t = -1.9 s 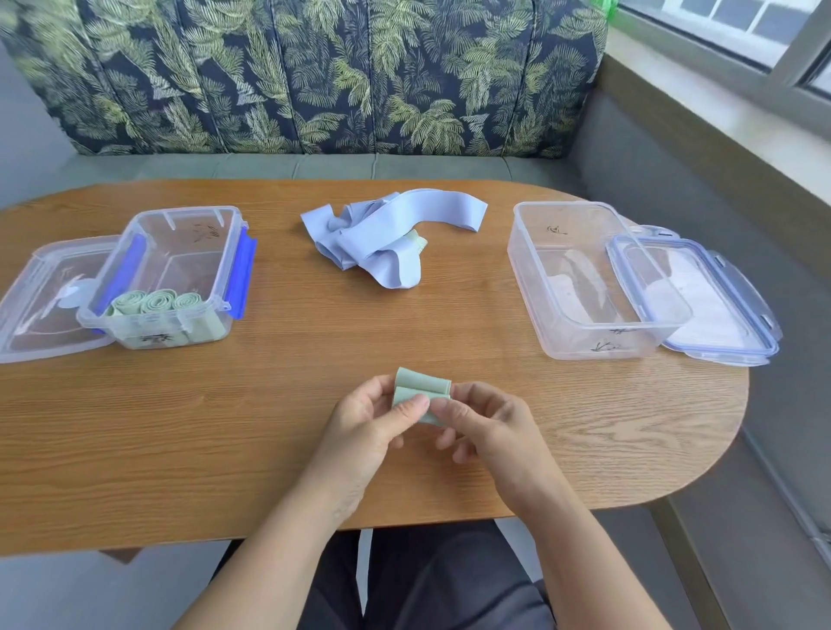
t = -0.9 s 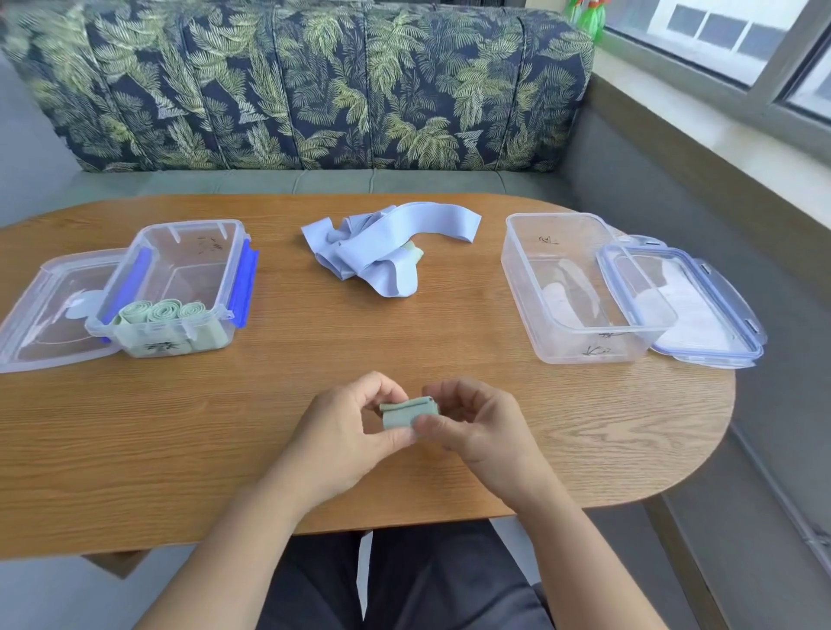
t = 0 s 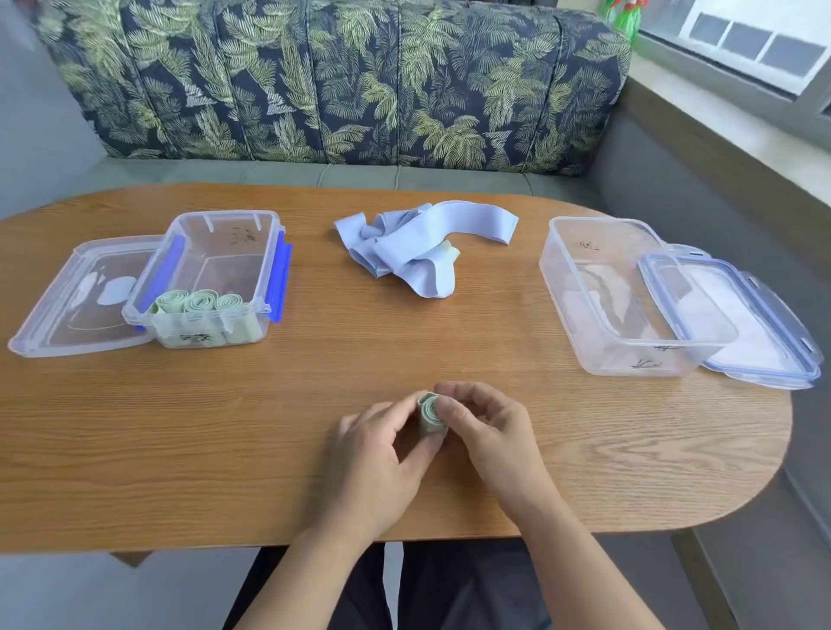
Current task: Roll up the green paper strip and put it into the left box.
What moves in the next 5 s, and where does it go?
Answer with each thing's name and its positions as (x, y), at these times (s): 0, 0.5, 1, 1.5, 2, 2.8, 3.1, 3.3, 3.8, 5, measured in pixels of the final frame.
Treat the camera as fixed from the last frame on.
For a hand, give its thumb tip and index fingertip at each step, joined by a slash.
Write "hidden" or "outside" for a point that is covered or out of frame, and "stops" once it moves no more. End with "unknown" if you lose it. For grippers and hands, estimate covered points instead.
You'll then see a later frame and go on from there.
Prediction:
rolled green paper strip: (431, 412) (431, 412) (434, 411) (433, 421) (425, 405) (206, 273) (181, 209) (204, 227) (220, 279) (246, 291)
left hand: (444, 427)/(437, 386) (444, 428)/(435, 404) (449, 429)/(438, 399) (444, 441)/(432, 410) (431, 418)/(440, 411) (234, 306)/(239, 299) (212, 264)/(209, 250) (225, 302)/(218, 297) (225, 303)/(223, 303) (234, 290)/(250, 284)
right hand: (437, 399)/(433, 391) (433, 402)/(433, 402) (427, 405)/(427, 408) (429, 406)/(426, 410) (417, 407)/(405, 389) (222, 278)/(211, 276) (213, 209)/(206, 205) (226, 219)/(226, 219) (228, 272)/(228, 251) (239, 287)/(254, 276)

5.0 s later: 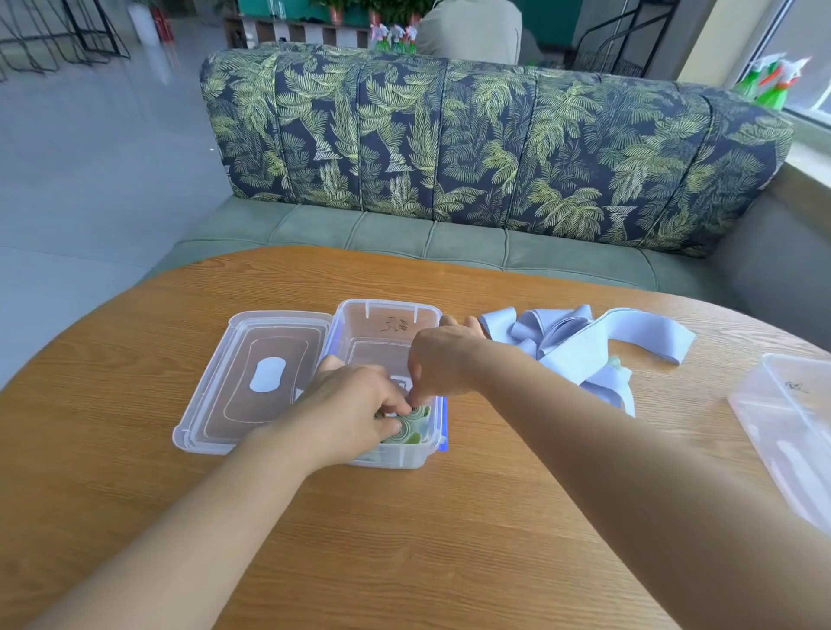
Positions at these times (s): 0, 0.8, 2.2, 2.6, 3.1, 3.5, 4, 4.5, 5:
left hand: (408, 411)/(420, 402) (401, 391)/(407, 398) (405, 388)/(402, 394) (404, 397)/(400, 397) (404, 387)/(405, 390) (396, 344)/(400, 357) (528, 432)/(536, 429) (560, 506)/(532, 391) (567, 508)/(579, 383)
right hand: (404, 399)/(414, 383) (414, 413)/(421, 386) (419, 397)/(418, 356) (414, 401)/(415, 364) (416, 393)/(412, 359) (424, 354)/(410, 356) (606, 424)/(601, 431) (680, 456)/(672, 431) (585, 434)/(561, 395)

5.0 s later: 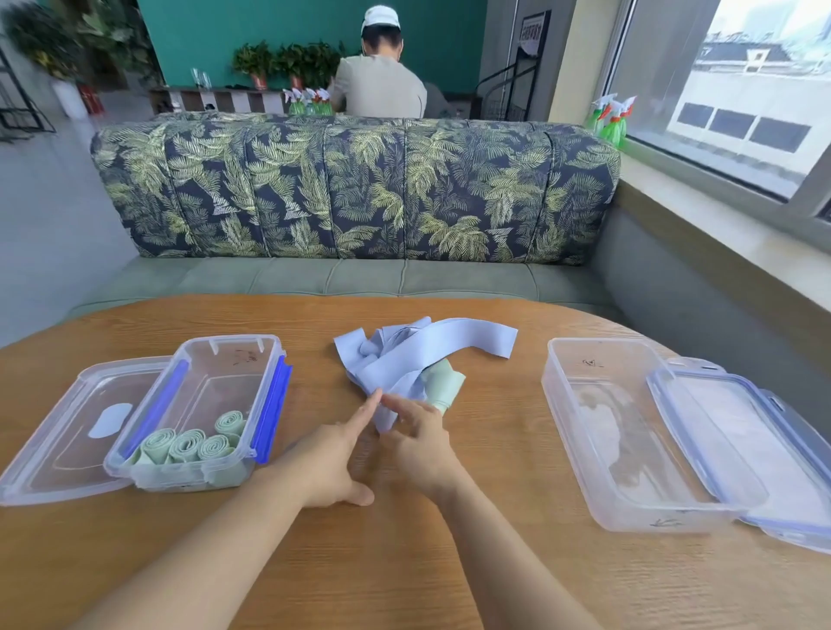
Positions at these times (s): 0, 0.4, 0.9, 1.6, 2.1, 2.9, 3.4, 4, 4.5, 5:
green paper strip: (443, 384) (457, 387) (474, 409) (469, 412) (457, 400) (435, 493) (495, 485) (494, 496) (488, 492) (482, 493)
left hand: (374, 497)/(382, 384) (374, 495)/(389, 389) (374, 493)/(389, 386) (445, 379)/(430, 382) (436, 328)/(438, 325) (403, 355)/(403, 352) (453, 385)/(456, 377) (449, 480)/(447, 458) (464, 498)/(448, 476) (462, 503)/(452, 479)
right hand: (378, 428)/(368, 397) (491, 384)/(489, 363) (453, 381)/(455, 387) (456, 374)/(455, 360) (479, 435)/(462, 399) (459, 599)/(446, 599) (508, 555)/(499, 555) (527, 551)/(537, 567) (536, 538)/(528, 520) (538, 532)/(522, 509)

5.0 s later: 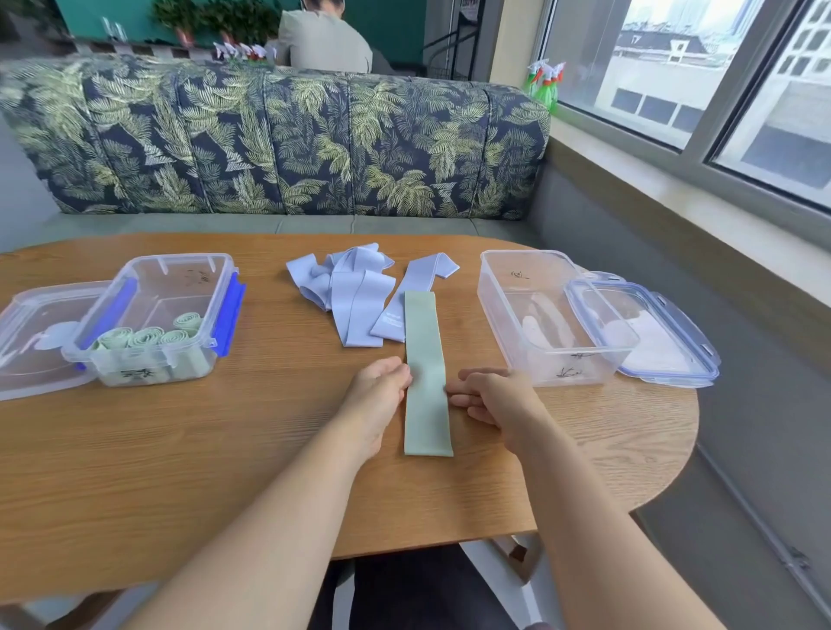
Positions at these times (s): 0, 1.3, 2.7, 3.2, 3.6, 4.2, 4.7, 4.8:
left hand: (407, 371)/(399, 361) (439, 462)/(437, 445) (426, 442)/(432, 442) (433, 459)/(434, 460) (433, 459)/(435, 459) (434, 450)/(436, 458) (446, 465)/(441, 454) (445, 459)/(439, 457)
right hand: (470, 387)/(458, 374) (467, 439)/(459, 431) (448, 446)/(461, 448) (454, 462)/(459, 451) (456, 462)/(459, 457) (458, 456)/(469, 459) (458, 458)/(473, 456) (458, 458)/(474, 454)

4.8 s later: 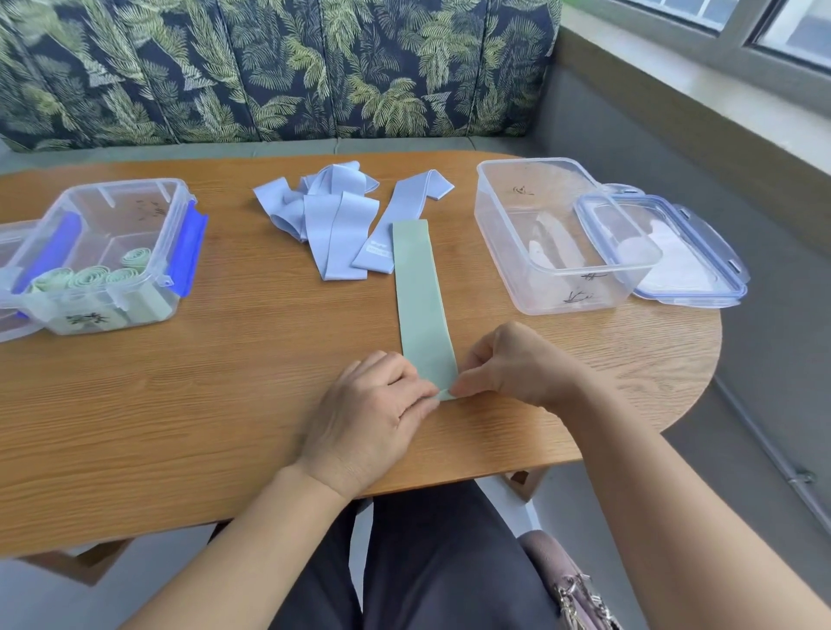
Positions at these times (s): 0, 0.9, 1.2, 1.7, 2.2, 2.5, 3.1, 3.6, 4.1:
green paper strip: (421, 310) (424, 310) (423, 307) (421, 306) (422, 305) (422, 303) (422, 301) (422, 296) (422, 290)
left hand: (436, 397)/(431, 395) (435, 387)/(430, 388) (432, 373)/(424, 383) (435, 389)/(425, 392) (434, 382)/(426, 387) (431, 374)/(424, 379) (429, 361)/(419, 362) (417, 358)/(408, 356) (420, 341)/(404, 355)
right hand: (452, 395)/(470, 390) (450, 391)/(455, 387) (451, 384)/(460, 389) (448, 385)/(464, 384) (450, 384)/(449, 378) (449, 370)/(447, 370) (449, 359)/(463, 369) (451, 355)/(466, 373) (461, 339)/(471, 368)

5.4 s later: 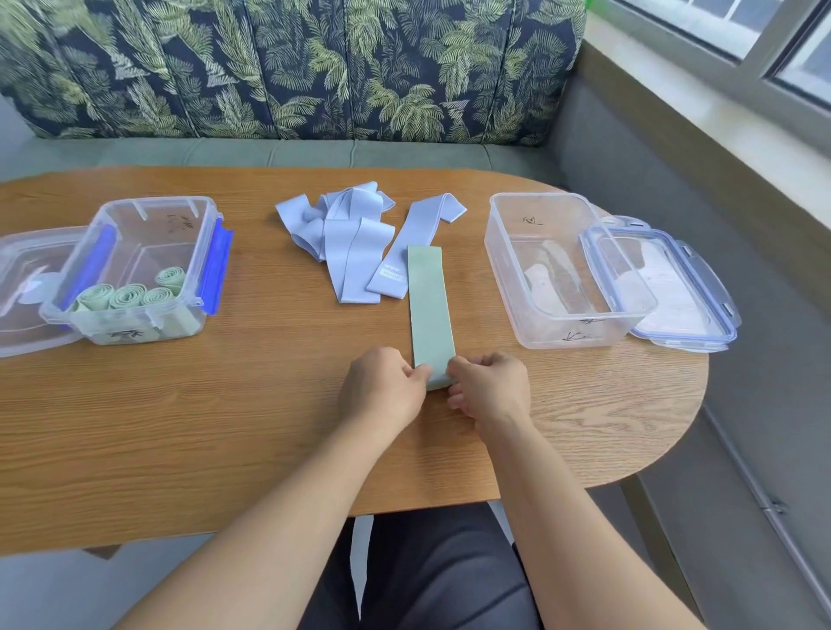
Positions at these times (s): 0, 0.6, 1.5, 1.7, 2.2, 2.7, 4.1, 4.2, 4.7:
green paper strip: (430, 320) (435, 331) (428, 346) (430, 344) (436, 344) (435, 346) (424, 366) stops
left hand: (424, 362)/(411, 389) (455, 373)/(460, 361) (415, 371)/(438, 368) (418, 364)/(429, 371) (411, 367)/(439, 372) (413, 384)/(442, 369) (424, 378)/(431, 385) (426, 387)/(436, 382) (421, 381)/(427, 400)
right hand: (451, 366)/(457, 366) (463, 370)/(469, 368) (442, 383)/(443, 385) (443, 379)/(441, 387) (439, 386)/(433, 384) (441, 391)/(430, 389) (441, 389)/(433, 404) (443, 386)/(435, 404) (440, 381)/(435, 419)

